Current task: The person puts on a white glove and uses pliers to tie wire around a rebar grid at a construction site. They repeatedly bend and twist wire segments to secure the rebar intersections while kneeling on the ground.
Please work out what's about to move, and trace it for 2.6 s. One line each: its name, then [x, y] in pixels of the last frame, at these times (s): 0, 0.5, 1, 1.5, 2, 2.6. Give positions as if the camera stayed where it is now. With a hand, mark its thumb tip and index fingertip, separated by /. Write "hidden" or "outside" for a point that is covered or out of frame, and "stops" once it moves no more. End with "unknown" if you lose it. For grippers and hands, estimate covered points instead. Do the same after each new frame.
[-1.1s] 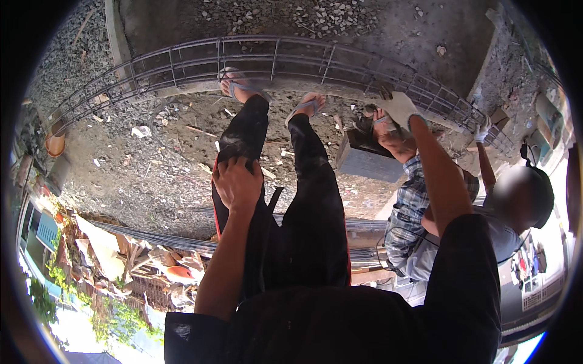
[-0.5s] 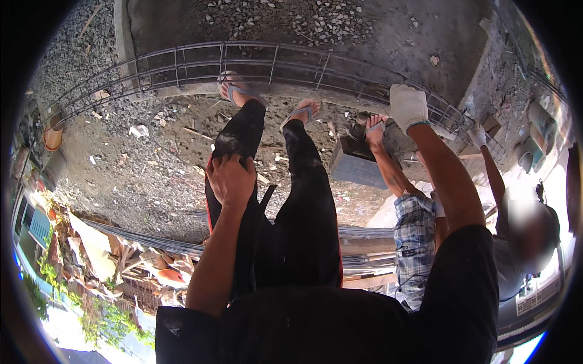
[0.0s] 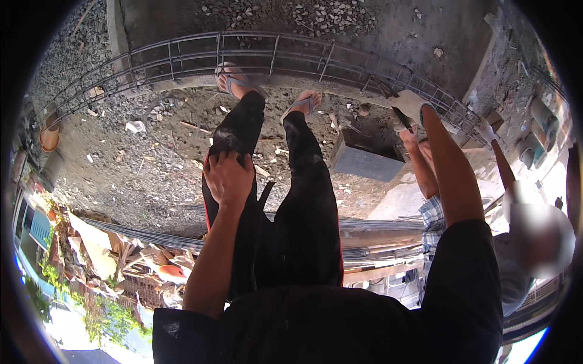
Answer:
long rebar cage: [281, 56] [281, 56] [306, 78] [338, 125] [325, 86] [357, 77]
dark metal pliers: [395, 106] [400, 111] [401, 156] [370, 197] [339, 218] hidden
left hand: [246, 157]/[235, 156] [245, 154]/[234, 154] [372, 155]/[368, 159] [376, 193]/[360, 199] [364, 178]/[347, 180] [364, 156]/[343, 145]
right hand: [385, 100]/[388, 107] [402, 123]/[411, 116] [397, 166]/[396, 169] [354, 219]/[349, 221] [326, 220]/[318, 220] [320, 218]/[308, 219]

